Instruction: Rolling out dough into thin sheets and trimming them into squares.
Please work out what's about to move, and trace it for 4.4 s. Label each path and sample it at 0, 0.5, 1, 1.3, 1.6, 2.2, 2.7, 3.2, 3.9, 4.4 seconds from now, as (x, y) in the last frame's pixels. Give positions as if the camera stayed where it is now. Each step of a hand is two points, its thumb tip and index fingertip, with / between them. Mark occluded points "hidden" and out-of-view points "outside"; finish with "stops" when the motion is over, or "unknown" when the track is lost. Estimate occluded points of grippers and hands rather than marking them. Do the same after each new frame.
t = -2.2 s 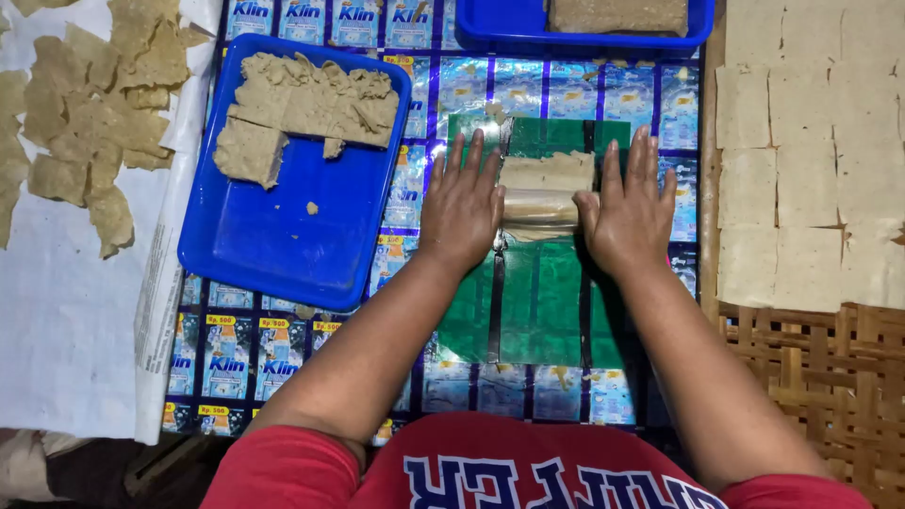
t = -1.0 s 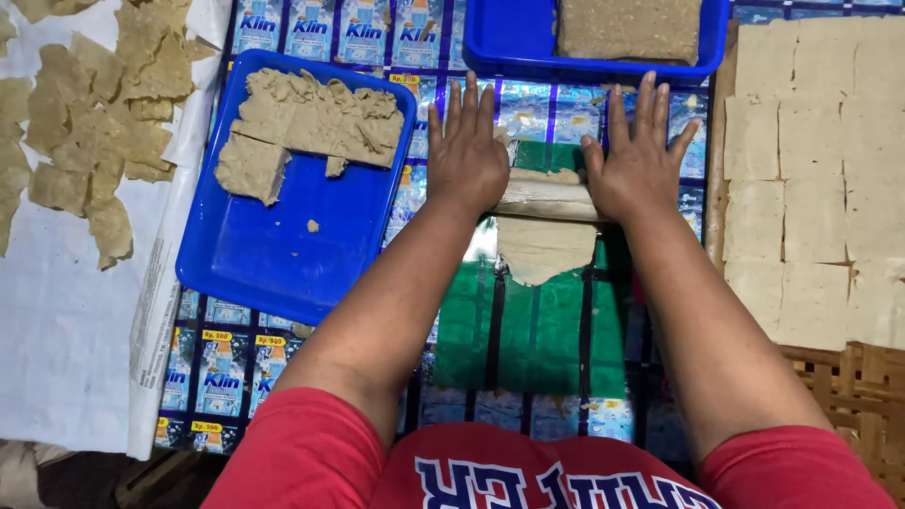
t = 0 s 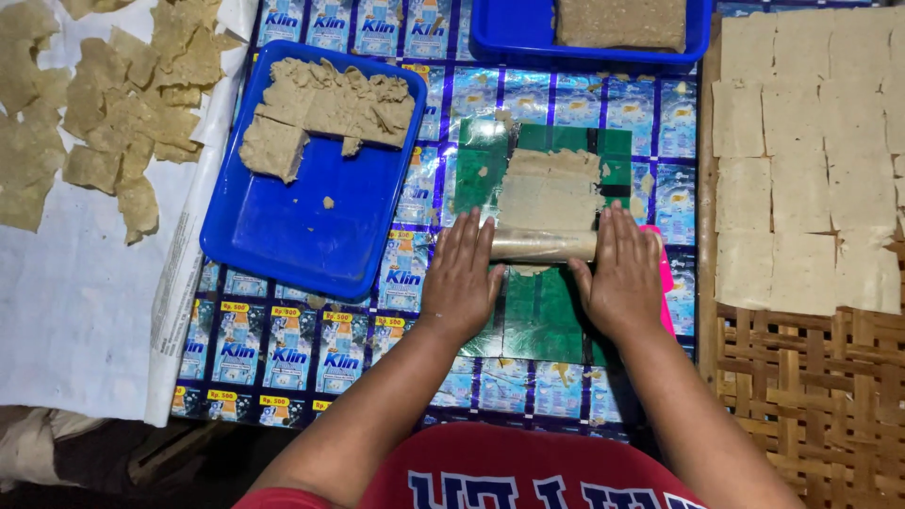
wooden rolling pin: (546, 246) (539, 183) (538, 201) (547, 233) (546, 244) (533, 205) (535, 241) (534, 190) (534, 243) (534, 185)
tan portion of dough: (549, 206) (539, 207) (536, 182) (547, 195) (546, 205) (533, 226) (541, 200) (530, 211) (539, 193) (530, 203)
left hand: (503, 264)/(490, 221) (493, 126)/(476, 83) (491, 185)/(489, 147) (491, 251)/(491, 211) (500, 270)/(488, 225) (515, 213)/(498, 166) (502, 254)/(485, 204) (500, 132)/(485, 92) (490, 270)/(481, 225) (503, 139)/(485, 103)
right hand: (569, 260)/(605, 212) (572, 124)/(597, 78) (571, 180)/(596, 137) (567, 247)/(600, 202) (560, 265)/(599, 218) (552, 184)/(578, 135) (549, 258)/(569, 215) (561, 145)/(576, 110) (546, 284)/(583, 234) (558, 149)/(585, 108)

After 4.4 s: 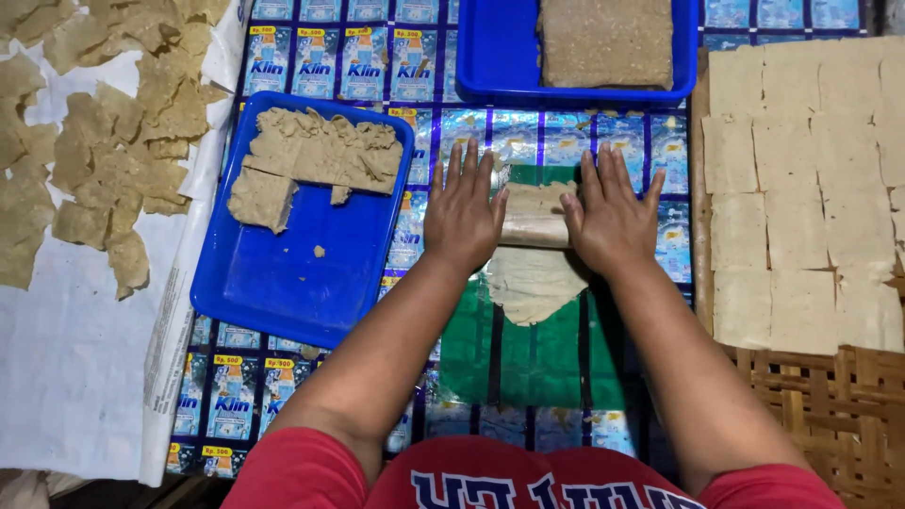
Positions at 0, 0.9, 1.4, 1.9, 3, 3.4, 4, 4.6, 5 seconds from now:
wooden rolling pin: (539, 230) (541, 295) (557, 295) (482, 246) (480, 239) (473, 238) stops
pink plastic spatula: (665, 336) (665, 336) (665, 336) (672, 314) (631, 328) (631, 306) (623, 265) (553, 350) (552, 324)
tan portion of dough: (537, 256) (543, 249) (557, 260) (573, 271) stops
left hand: (507, 189)/(489, 153) (497, 332)/(491, 289) (520, 310)/(511, 266) (479, 312)/(452, 270) (501, 309)/(491, 272) (501, 308)/(492, 272) (498, 310)/(490, 273) stops
right hand: (563, 197)/(587, 155) (564, 331)/(588, 282) (571, 329)/(601, 280) (667, 325)/(686, 309) (629, 339)/(640, 338) (628, 312)/(640, 311) (620, 270)/(632, 270) (548, 361)/(560, 354) (547, 333)/(558, 332)

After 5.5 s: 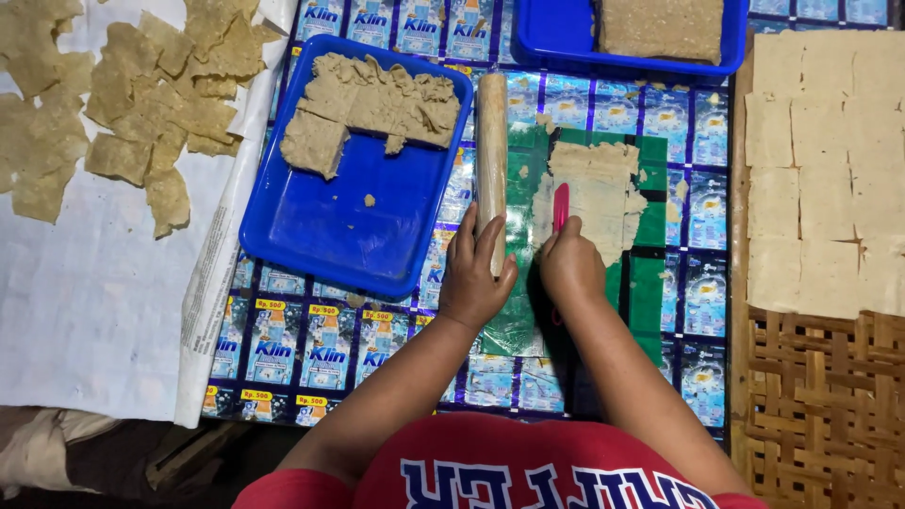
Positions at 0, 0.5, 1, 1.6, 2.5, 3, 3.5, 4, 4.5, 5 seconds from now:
pink plastic spatula: (560, 232) (655, 236) (718, 202) (679, 190) (699, 208) (689, 243) (639, 241) (650, 274) (612, 294) (651, 322)
right hand: (556, 237)/(566, 238) (641, 242)/(645, 234) (692, 199)/(697, 202) (654, 196)/(659, 200) (679, 207)/(680, 202) (666, 246)/(666, 245) (620, 248)/(619, 244) (639, 266)/(646, 277) (605, 305)/(606, 293) (639, 322)/(618, 301)

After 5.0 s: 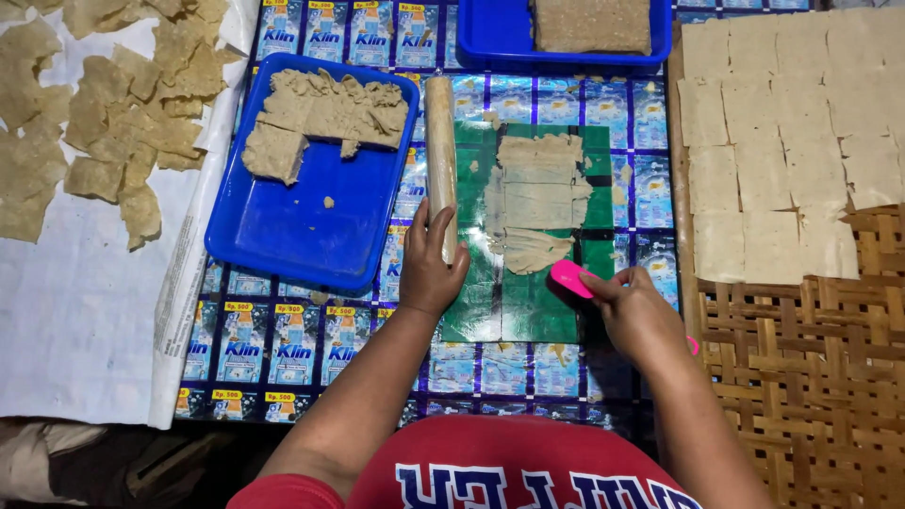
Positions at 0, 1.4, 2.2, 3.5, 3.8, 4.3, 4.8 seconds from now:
pink plastic spatula: (615, 304) (605, 235) (581, 230) (627, 269) (650, 273) (619, 247) (639, 257)
thin rectangular dough sheet: (539, 205) (539, 205) (539, 205) (539, 205) (539, 205) (558, 211) (540, 197)
left hand: (462, 245)/(453, 208) (462, 248)/(455, 212) (461, 248)/(454, 212) (463, 248)/(455, 211) (474, 251)/(470, 213) (570, 247)/(551, 198) (540, 205)/(539, 197)
right hand: (603, 305)/(584, 286) (602, 231)/(613, 234) (571, 236)/(580, 224) (616, 255)/(621, 275) (634, 256)/(642, 234) (594, 232)/(595, 216) (622, 232)/(626, 228)

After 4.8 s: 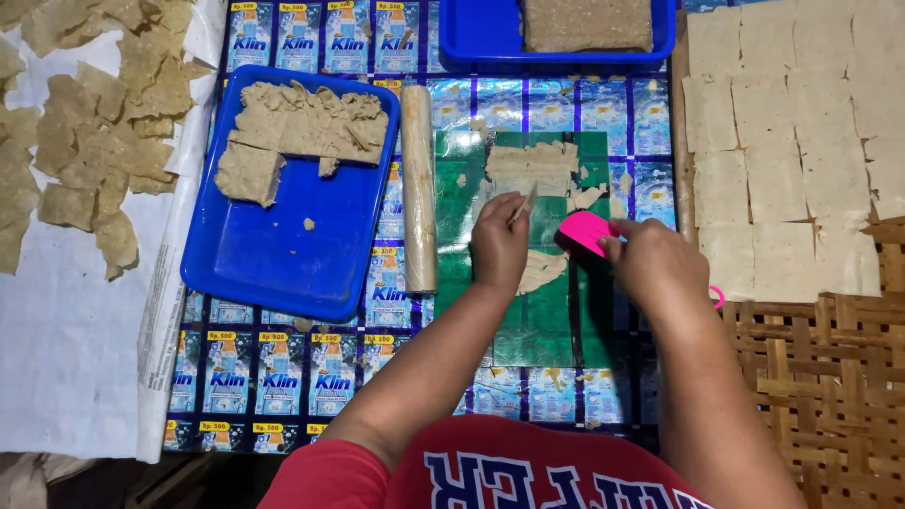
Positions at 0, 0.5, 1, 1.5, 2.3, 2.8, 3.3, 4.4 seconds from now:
pink plastic spatula: (633, 257) (611, 272) (597, 248) (597, 248) (597, 248) (597, 248) (611, 239) (551, 270)
tan portion of dough: (533, 177) (533, 177) (533, 177) (533, 177) (533, 177) (533, 177) (533, 177) (548, 165)
thin rectangular dough sheet: (525, 205) (498, 199) (625, 269) (883, 217) outside (897, 229) stops
left hand: (526, 212)/(525, 203) (489, 196)/(489, 185) (597, 243)/(606, 244) (672, 327)/(689, 312) (691, 327)/(707, 317) (684, 332)/(694, 311) (526, 266)/(531, 242) (512, 283)/(481, 236)
right hand: (610, 241)/(615, 234) (574, 234)/(571, 214) (675, 271)/(673, 257) outside outside outside (628, 249)/(606, 226) (552, 276)/(521, 260)

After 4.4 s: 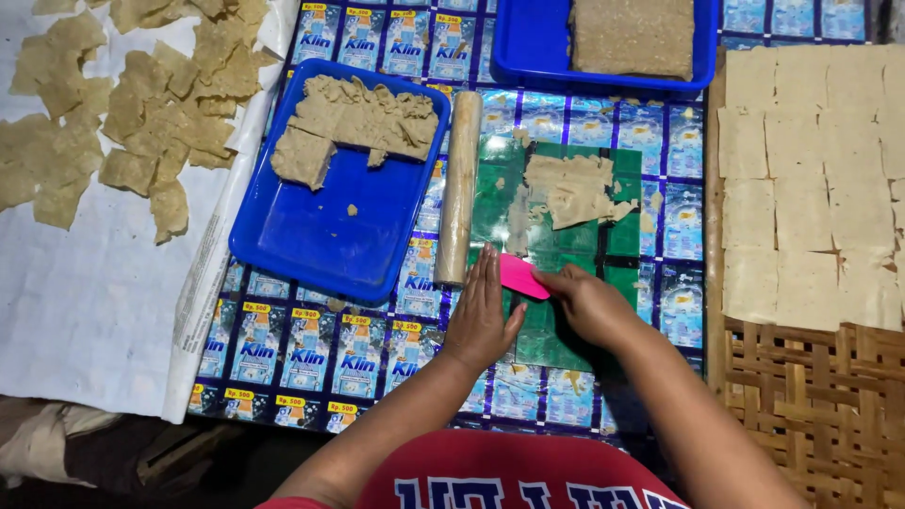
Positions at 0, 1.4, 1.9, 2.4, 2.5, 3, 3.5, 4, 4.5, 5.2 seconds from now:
wooden rolling pin: (458, 187) (458, 187) (458, 187) (458, 187) (458, 187) (458, 187) (458, 187) (459, 176) (556, 199) (553, 211)
pink plastic spatula: (561, 293) (604, 238) (593, 234) (639, 169) (629, 169) (589, 222) (605, 232) (554, 320) stops
tan portion of dough: (568, 189) (562, 193) (568, 174) (570, 178) (570, 179) (566, 190) (569, 197) (569, 195) (561, 213) (556, 193)
left hand: (523, 302)/(496, 254) (516, 306)/(505, 259) (513, 217)/(521, 188) (539, 173)/(547, 152) (539, 174)/(547, 151) (536, 212)/(554, 181) (551, 230)/(556, 184) (463, 238)/(438, 176) (519, 214)/(551, 176) (529, 190)/(524, 151)
right hand: (563, 299)/(534, 281) (595, 238)/(604, 242) (584, 234)/(601, 239) (628, 170)/(640, 175) (621, 172)/(625, 175) (605, 234)/(583, 192) (611, 253)/(602, 205) (547, 332)/(537, 296) (594, 167)/(616, 182) (587, 204)/(617, 161)

